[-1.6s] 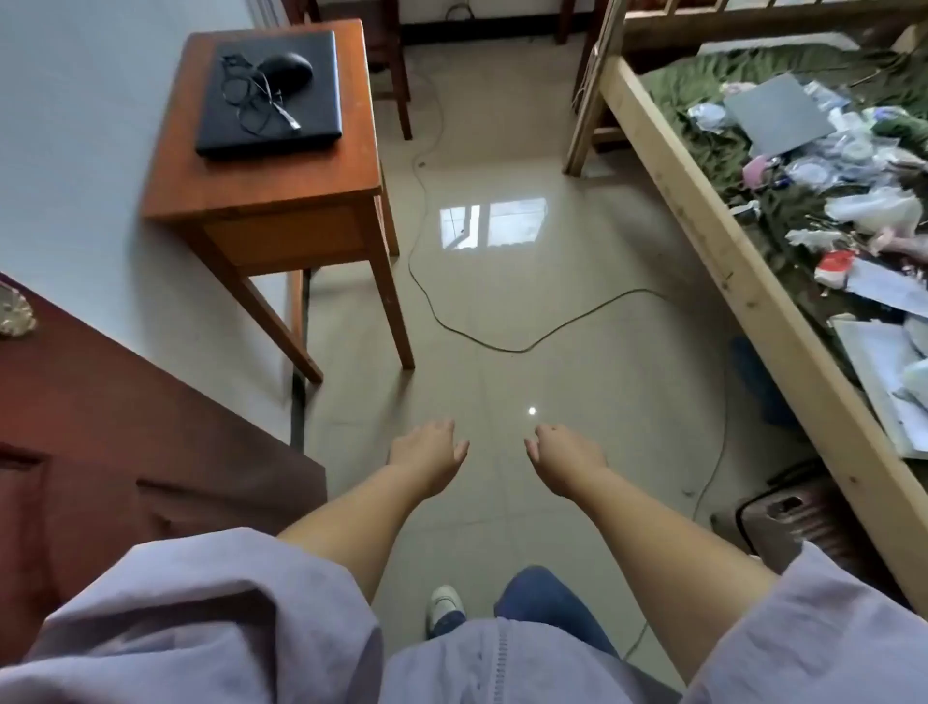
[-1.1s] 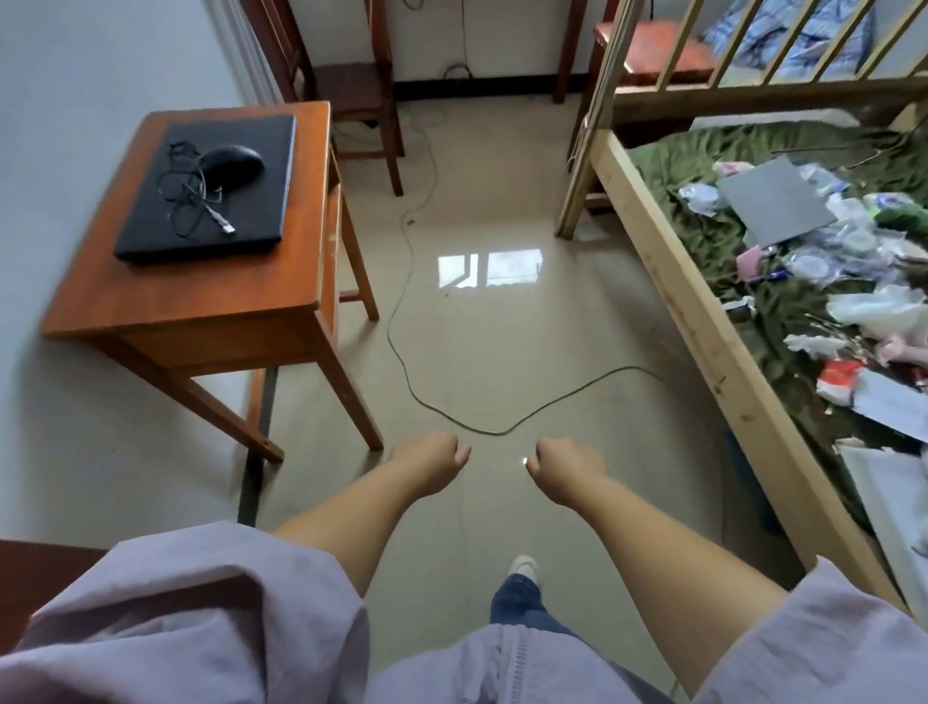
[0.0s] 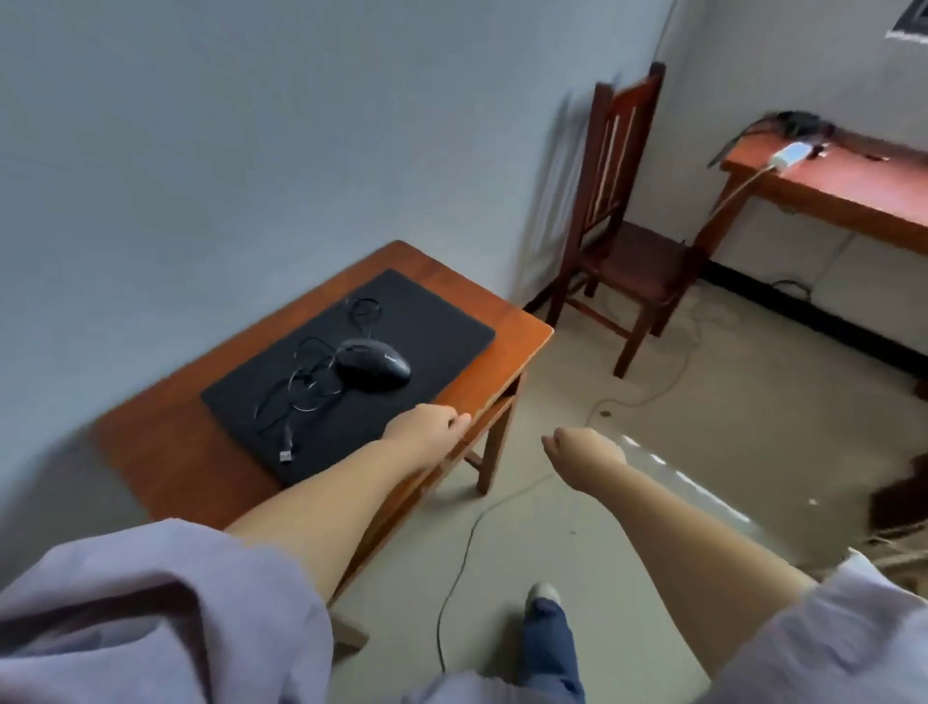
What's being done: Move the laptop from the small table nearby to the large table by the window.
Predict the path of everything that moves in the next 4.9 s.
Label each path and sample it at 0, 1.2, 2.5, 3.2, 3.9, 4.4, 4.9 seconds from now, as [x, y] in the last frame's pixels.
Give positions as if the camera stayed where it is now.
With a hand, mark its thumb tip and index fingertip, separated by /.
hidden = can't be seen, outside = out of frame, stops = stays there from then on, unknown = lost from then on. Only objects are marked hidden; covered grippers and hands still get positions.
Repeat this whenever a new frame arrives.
black Dell laptop: [348, 377] [369, 381] [820, 371] outside outside outside outside
black wired mouse: [373, 364] [375, 377] [823, 371] outside outside outside outside
left hand: [466, 410]/[448, 442] [215, 421]/[226, 462] [729, 280]/[696, 303] [894, 210]/[860, 230] outside/[912, 192] outside/[909, 182] [919, 168]/[911, 182]
right hand: [555, 435]/[566, 462] [424, 291]/[445, 306] outside outside outside outside outside

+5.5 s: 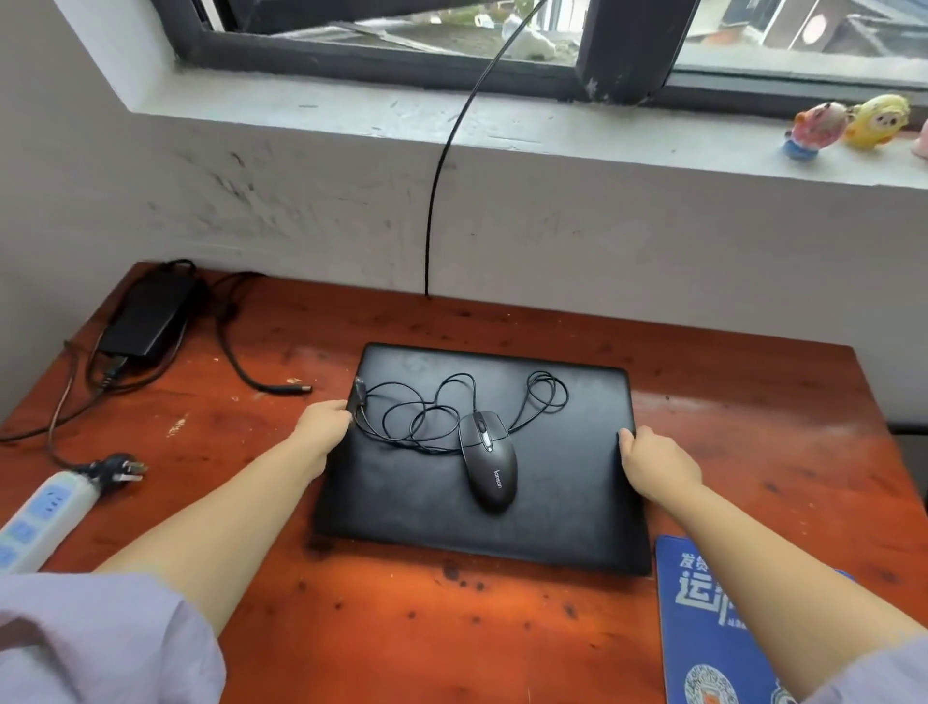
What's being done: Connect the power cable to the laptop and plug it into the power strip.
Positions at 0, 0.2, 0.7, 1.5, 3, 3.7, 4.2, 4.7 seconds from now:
black charger cable with barrel connector: [257, 385] [257, 385] [242, 377] [276, 348] [298, 353] [222, 369] stops
black power cord with plug: [116, 470] [116, 470] [116, 470] [116, 470] [116, 470] [116, 470] [111, 466] [38, 488]
left hand: [346, 424]/[362, 406] [339, 429]/[358, 411] [297, 389]/[316, 378] [333, 351]/[342, 353] [357, 379]/[351, 373] [174, 420]/[202, 410] [69, 555]/[47, 524] [59, 527]/[16, 497]
right hand: [627, 428]/[639, 444] [612, 396]/[625, 387] [397, 338]/[405, 332] [380, 317]/[393, 346] [379, 329]/[393, 354] [241, 367]/[243, 371] [99, 481]/[119, 458] [46, 479]/[25, 476]

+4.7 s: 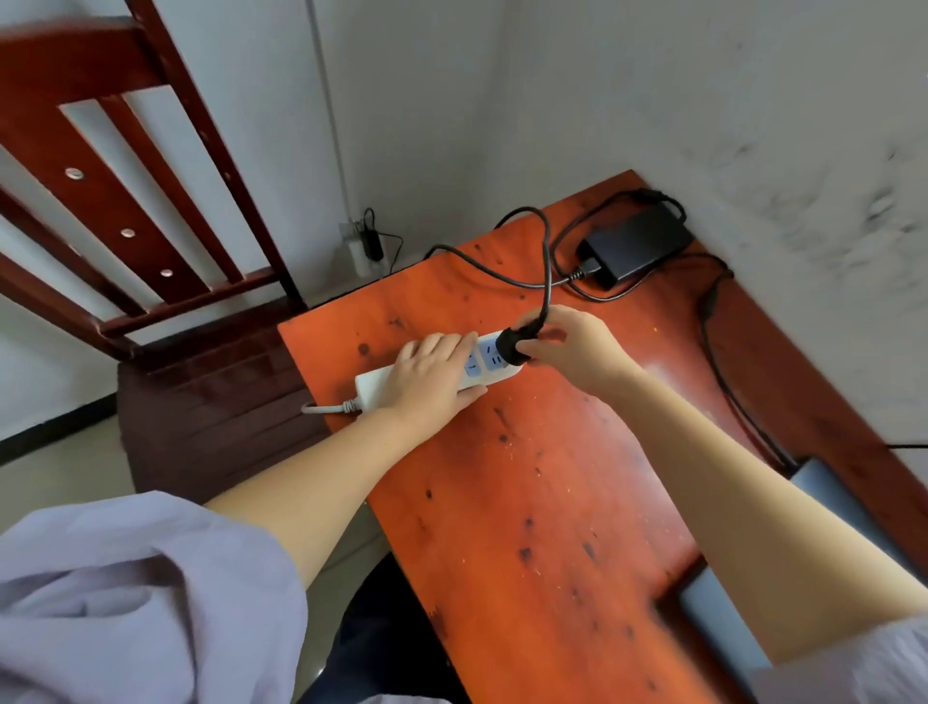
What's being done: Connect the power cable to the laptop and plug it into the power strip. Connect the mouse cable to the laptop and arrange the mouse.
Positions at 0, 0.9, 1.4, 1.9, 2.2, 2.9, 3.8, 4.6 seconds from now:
black wired mouse: hidden hidden hidden hidden hidden hidden [868, 690] outside
left hand: [485, 377]/[472, 322] [481, 383]/[467, 332] [480, 383]/[466, 333] [481, 381]/[466, 332] [480, 380]/[467, 329] [467, 386]/[464, 334] [797, 560]/[799, 551] outside
right hand: [527, 344]/[517, 329] [507, 341]/[501, 324] [510, 337]/[501, 322] [492, 328]/[502, 323] [489, 325]/[497, 321] [536, 367]/[541, 331] outside outside

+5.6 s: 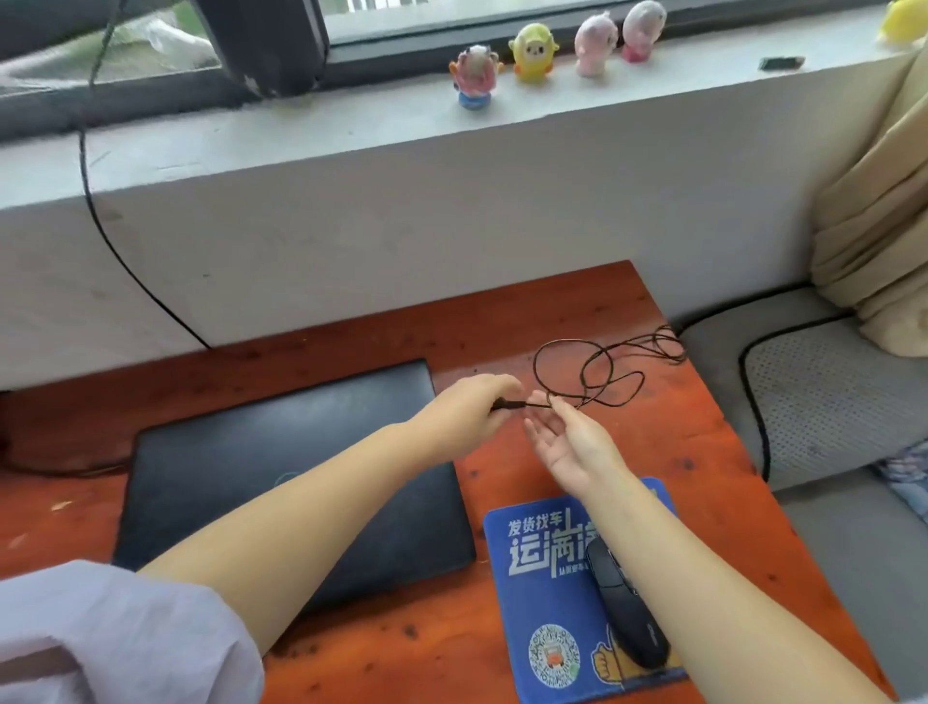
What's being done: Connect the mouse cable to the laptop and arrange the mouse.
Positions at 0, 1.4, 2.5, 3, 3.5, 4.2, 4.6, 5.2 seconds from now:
left hand: [506, 408]/[522, 389] [430, 334]/[421, 351] [418, 338]/[394, 357] [421, 339]/[397, 359] [418, 338]/[396, 357] [432, 357]/[414, 379] [425, 355]/[417, 359] [409, 439]/[411, 415]
right hand: [547, 397]/[532, 392] [507, 342]/[495, 357] [443, 370]/[448, 396] [441, 370]/[445, 394] [449, 389]/[446, 384] [447, 433]/[453, 434] [436, 441]/[452, 445] [487, 486]/[492, 471]

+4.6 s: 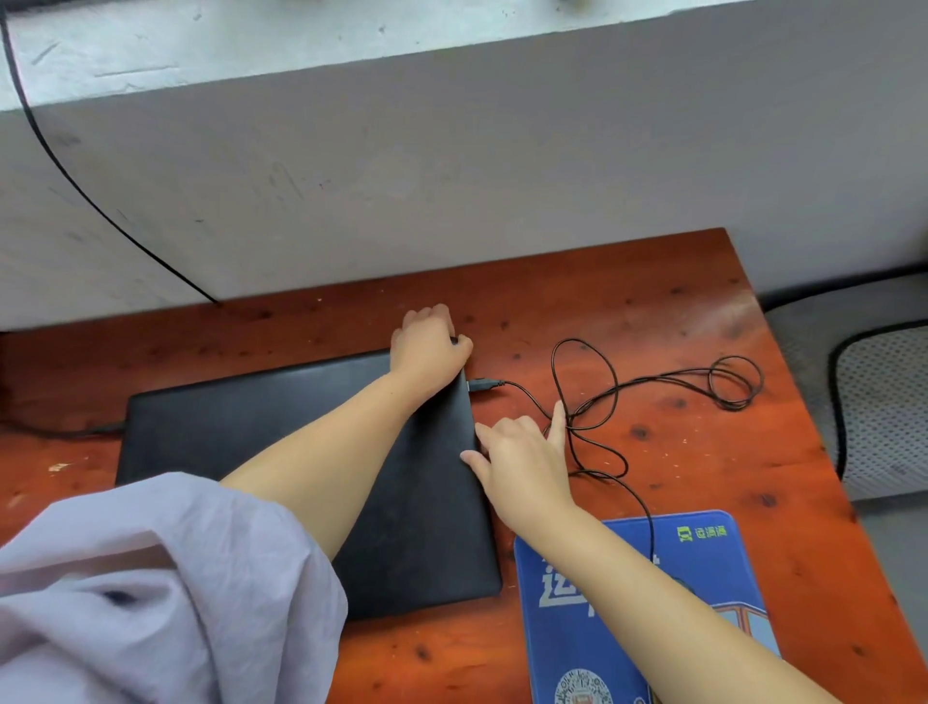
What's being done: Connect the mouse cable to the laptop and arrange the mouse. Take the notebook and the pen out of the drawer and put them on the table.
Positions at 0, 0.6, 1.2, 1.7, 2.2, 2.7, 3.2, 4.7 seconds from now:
left hand: [459, 334]/[449, 337] [435, 447]/[439, 413] outside outside outside outside outside outside
right hand: [466, 443]/[484, 446] [525, 513]/[532, 492] outside outside outside outside outside outside

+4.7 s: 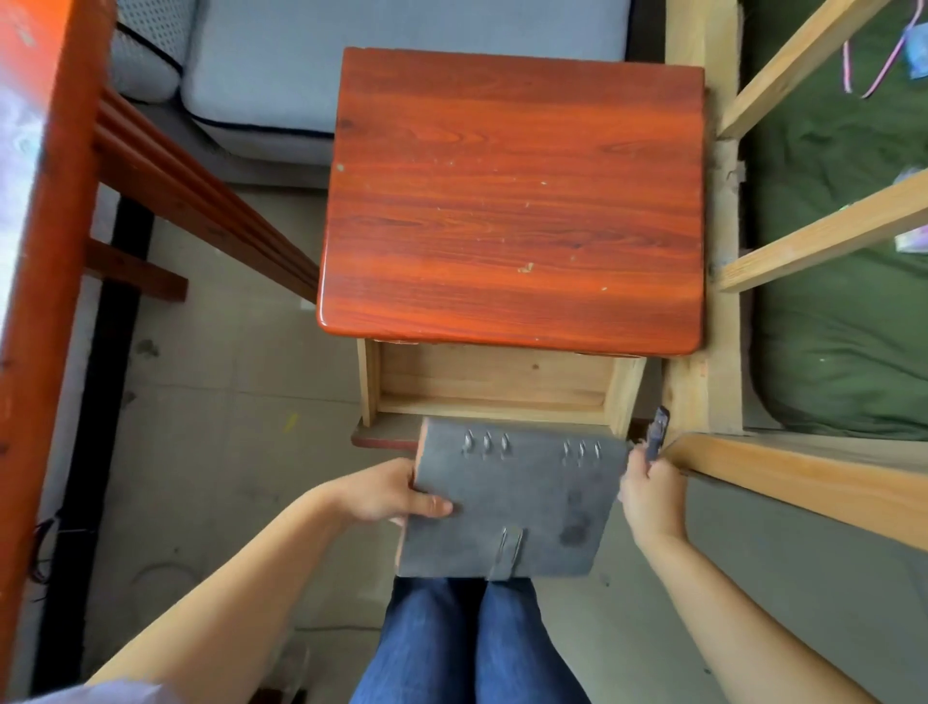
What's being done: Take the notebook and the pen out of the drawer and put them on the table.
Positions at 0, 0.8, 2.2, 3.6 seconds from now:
gray ring-bound notebook: [510, 499] [481, 476] outside outside
dark pen: [655, 437] [618, 455] [59, 377] outside
left hand: [457, 513]/[461, 502] [452, 476]/[487, 456] outside outside
right hand: [638, 454]/[620, 471] [584, 453]/[575, 433] outside outside

